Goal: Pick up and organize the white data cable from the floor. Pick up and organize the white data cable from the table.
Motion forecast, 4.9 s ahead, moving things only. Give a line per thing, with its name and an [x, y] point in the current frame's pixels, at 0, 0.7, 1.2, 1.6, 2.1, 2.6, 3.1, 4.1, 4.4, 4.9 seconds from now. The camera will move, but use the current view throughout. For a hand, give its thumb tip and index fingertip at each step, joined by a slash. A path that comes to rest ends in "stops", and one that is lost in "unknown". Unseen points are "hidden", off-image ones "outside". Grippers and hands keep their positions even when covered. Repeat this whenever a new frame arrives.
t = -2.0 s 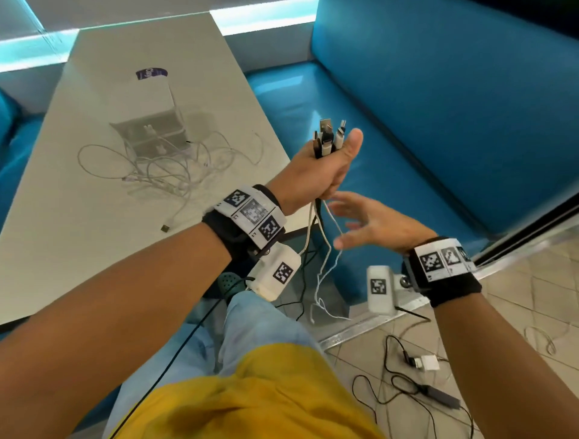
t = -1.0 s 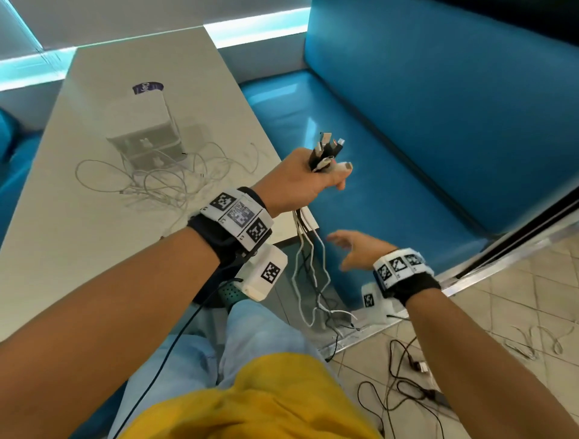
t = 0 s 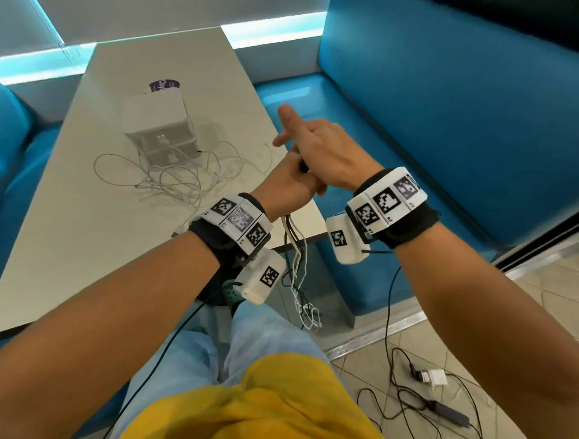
bundle of black and white cables: [294, 195] [236, 203] [141, 242] [131, 249] [133, 252] [145, 239] [136, 215] [167, 195] [164, 205] [128, 210]
white data cable: [167, 179] [167, 179] [167, 179] [167, 179] [157, 182] [148, 183] [167, 186] [196, 174] [189, 172] [167, 171]
left hand: [323, 171]/[330, 175] [244, 149]/[241, 182] [143, 191]/[140, 218] [137, 205]/[142, 221] [144, 230]/[140, 217] [135, 192]/[148, 207] [117, 169]/[130, 198] [188, 155]/[184, 159] [171, 159]/[181, 167] [126, 160]/[146, 167]
right hand: [287, 101]/[273, 140] [307, 229]/[312, 250] [217, 182]/[215, 177] [205, 165]/[193, 146] [183, 198]/[186, 202] [157, 219]/[159, 223] [191, 204]/[197, 209] [186, 138]/[175, 142] [177, 143]/[172, 120] [184, 161]/[179, 146]

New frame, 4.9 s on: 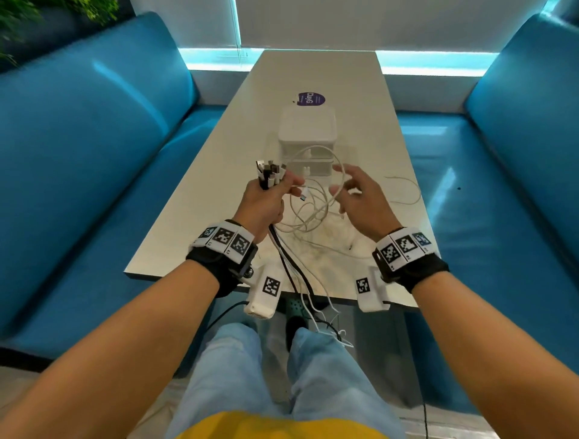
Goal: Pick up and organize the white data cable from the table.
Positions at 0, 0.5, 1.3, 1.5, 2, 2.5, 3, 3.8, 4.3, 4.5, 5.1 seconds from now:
bundle of black and white cables: [271, 215] [259, 221] [260, 206] [278, 208] [271, 216] [239, 216] [258, 221] [398, 269] [428, 289] [449, 289] [501, 263]
white data cable: [318, 192] [307, 196] [301, 177] [318, 175] [328, 204] [303, 207] [320, 246] [435, 373] hidden hidden hidden
left hand: [288, 171]/[301, 182] [267, 172]/[282, 182] [293, 187]/[291, 160] [315, 186]/[315, 184] [291, 175]/[303, 180] [248, 164]/[256, 174] [288, 180]/[298, 191] [441, 255]/[455, 267] [443, 270]/[456, 272] [461, 249]/[485, 261] [441, 350]/[442, 353]
right hand: [332, 185]/[332, 170] [321, 209]/[322, 210] [314, 172]/[309, 175] [314, 150]/[307, 146] [313, 232]/[314, 207] [355, 200]/[352, 199] [336, 156]/[327, 162] [468, 304]/[459, 295] [428, 244]/[436, 241] [447, 229]/[456, 224] [552, 183]/[570, 183]

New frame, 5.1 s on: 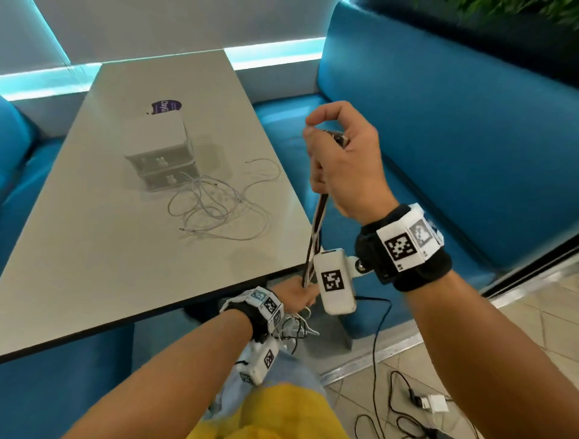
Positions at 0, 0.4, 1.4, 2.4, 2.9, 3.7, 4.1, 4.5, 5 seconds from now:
bundle of black and white cables: [321, 206] [335, 220] [294, 224] [242, 264] [158, 277] [152, 268] [136, 258] [124, 257] [159, 252]
white data cable: [204, 205] [204, 205] [204, 205] [204, 205] [196, 205] [169, 213] [191, 221] [190, 214] [191, 192]
left hand: [322, 292]/[323, 293] [344, 251]/[349, 233] [313, 173]/[293, 207] [260, 232]/[259, 236] [177, 226]/[163, 245] [169, 228]/[163, 227] [120, 214]/[130, 223] [124, 211]/[116, 226] [175, 220]/[180, 215]
right hand: [307, 136]/[310, 133] [316, 171]/[315, 169] [330, 251]/[320, 289] [206, 205]/[231, 232] [176, 215]/[180, 210] [172, 226]/[163, 213] [204, 231]/[207, 229] [193, 194]/[194, 196] [147, 161]/[136, 145]

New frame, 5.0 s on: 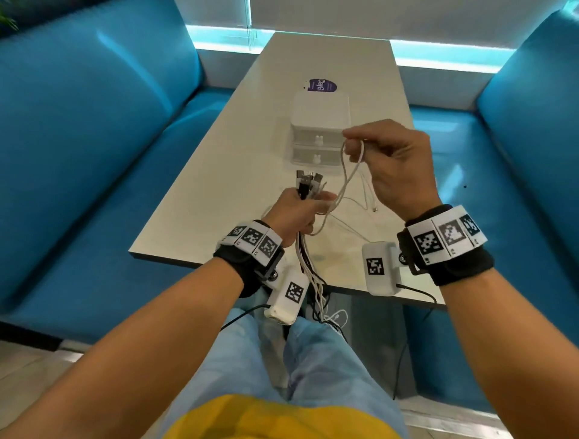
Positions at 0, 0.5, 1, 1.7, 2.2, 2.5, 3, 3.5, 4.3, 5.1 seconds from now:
bundle of black and white cables: [301, 228] [303, 231] [354, 262] [418, 300] [433, 296] [429, 289] [436, 319] [438, 309] [418, 296] [419, 299]
white data cable: [346, 181] [333, 205] [403, 312] [443, 347] [443, 363] [434, 352] [451, 374] hidden hidden hidden
left hand: [329, 205]/[333, 201] [331, 192]/[321, 206] [401, 262]/[400, 272] [463, 297]/[475, 316] [472, 265]/[475, 294] [473, 262]/[473, 288] [479, 303]/[476, 321] [451, 295]/[471, 292] [437, 280]/[448, 295] [443, 285]/[451, 291]
right hand: [348, 143]/[347, 124] [357, 193]/[346, 170] [432, 304]/[419, 306] [481, 376]/[452, 360] [435, 338]/[425, 319] [415, 359]/[428, 375] [501, 272]/[481, 256] [449, 248]/[435, 239] [443, 267]/[444, 255] [438, 227]/[411, 244]

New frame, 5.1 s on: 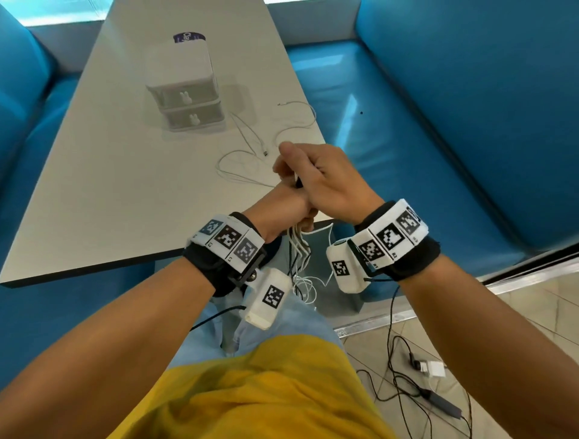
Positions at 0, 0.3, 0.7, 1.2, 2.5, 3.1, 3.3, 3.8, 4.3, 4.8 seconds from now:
bundle of black and white cables: [297, 217] [308, 183] [310, 179] [324, 185] [199, 202] [195, 202] [201, 202] [200, 206] [212, 195] [235, 188]
thin white data cable: [258, 154] [258, 154] [258, 154] [258, 154] [258, 154] [240, 192] [247, 183] [247, 168] [286, 153] [293, 197]
left hand: [317, 198]/[322, 200] [331, 140]/[311, 163] [349, 120]/[320, 147] [371, 146]/[342, 159] [225, 165]/[200, 176] [193, 147]/[209, 158] [214, 155]/[221, 167] [226, 187]/[225, 170] [222, 149]/[229, 161] [260, 147]/[257, 166]
right hand: [285, 144]/[274, 170] [334, 155]/[289, 204] [342, 235]/[340, 261] [351, 246]/[351, 259] [236, 115]/[252, 110] [240, 195]/[230, 200] [228, 166]/[222, 167] [231, 149]/[223, 151] [231, 191]/[244, 205] [266, 167]/[270, 159]

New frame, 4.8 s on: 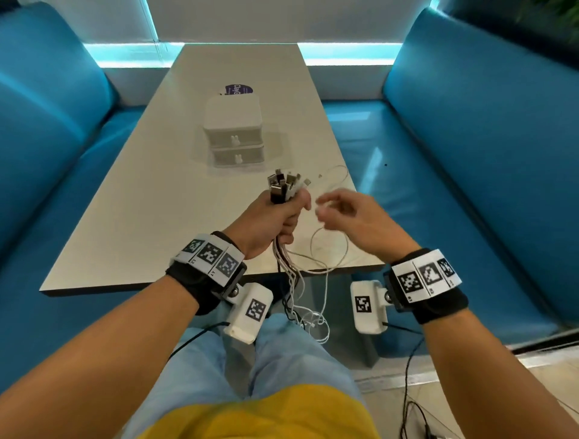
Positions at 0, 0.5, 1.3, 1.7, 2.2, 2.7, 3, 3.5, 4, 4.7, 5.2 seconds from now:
bundle of black and white cables: [280, 228] [289, 240] [325, 232] [345, 257] [353, 265] [343, 255] [344, 254] [340, 254] [346, 251] [326, 233] [324, 234]
thin white data cable: [333, 243] [352, 224] [398, 236] [462, 310] hidden hidden hidden hidden hidden hidden hidden
left hand: [307, 193]/[303, 210] [303, 214]/[310, 217] [347, 175]/[337, 208] [395, 217]/[373, 247] [385, 240]/[389, 252] [361, 227]/[368, 231] [353, 232]/[363, 229] unknown
right hand: [311, 212]/[313, 204] [272, 187]/[272, 195] [311, 289]/[317, 283] [352, 345]/[342, 318] [372, 208]/[363, 198] [344, 194]/[354, 211] [339, 197]/[353, 210] [329, 179]/[333, 194] [377, 148]/[336, 177] [363, 248]/[351, 287] [383, 312]/[381, 346]

